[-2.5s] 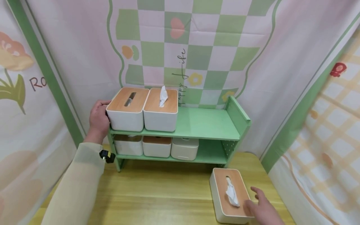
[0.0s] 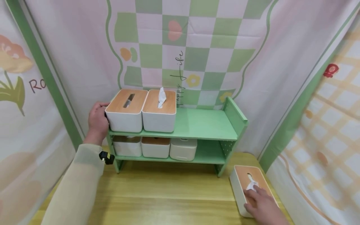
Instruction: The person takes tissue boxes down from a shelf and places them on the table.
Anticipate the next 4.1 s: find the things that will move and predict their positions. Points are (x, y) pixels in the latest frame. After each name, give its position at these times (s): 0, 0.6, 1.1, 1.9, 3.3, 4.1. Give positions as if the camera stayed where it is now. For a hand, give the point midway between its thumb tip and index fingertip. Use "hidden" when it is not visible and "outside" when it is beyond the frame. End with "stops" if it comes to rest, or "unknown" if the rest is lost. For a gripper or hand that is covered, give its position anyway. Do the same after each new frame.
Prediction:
white tissue box with wooden lid: (250, 189) (251, 190) (251, 191) (262, 191) (267, 182) (268, 181)
right hand: (251, 199) (252, 201) (253, 201) (262, 200) (270, 188) (271, 187)

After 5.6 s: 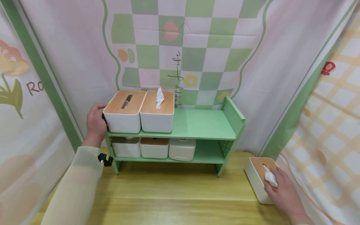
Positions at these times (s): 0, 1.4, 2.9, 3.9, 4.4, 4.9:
right hand: (275, 175) (243, 145) (179, 119) (166, 121) stops

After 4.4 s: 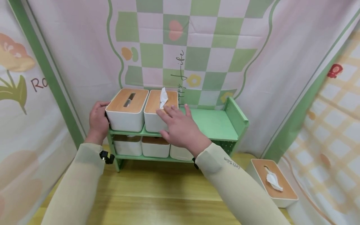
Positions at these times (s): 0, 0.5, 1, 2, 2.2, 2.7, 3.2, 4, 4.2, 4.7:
white tissue box with wooden lid: (161, 110) (164, 111) (167, 111) (178, 112) (178, 113) (182, 115) (185, 117) stops
right hand: (166, 120) (168, 121) (168, 120) (175, 121) (176, 121) (179, 123) (184, 128) (185, 130) stops

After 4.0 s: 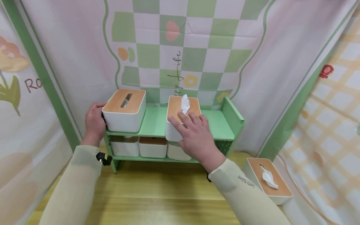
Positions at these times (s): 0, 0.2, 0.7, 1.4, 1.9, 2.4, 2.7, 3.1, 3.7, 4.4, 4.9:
white tissue box with wooden lid: (183, 117) (183, 118) (184, 118) (184, 119) (184, 119) (185, 120) (183, 120) (185, 122) (185, 124) (188, 128) (190, 131)
right hand: (182, 130) (183, 131) (184, 129) (193, 124) (218, 126) (210, 122) (206, 122) (206, 123) (208, 122) (211, 124) (212, 127)

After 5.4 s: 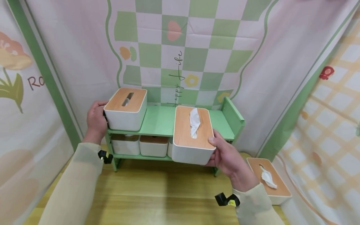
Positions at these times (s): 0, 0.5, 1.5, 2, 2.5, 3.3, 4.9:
white tissue box with wooden lid: (193, 134) (196, 140) (203, 160) (211, 169) (219, 181) hidden hidden
right hand: (216, 132) (219, 139) (226, 157) (234, 169) (242, 179) unknown

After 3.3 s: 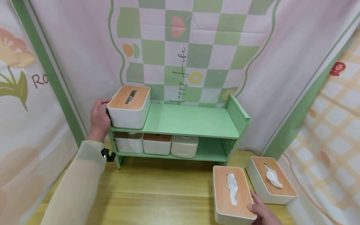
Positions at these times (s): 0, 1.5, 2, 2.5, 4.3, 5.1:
white tissue box with wooden lid: hidden hidden hidden hidden (241, 200) (246, 193)

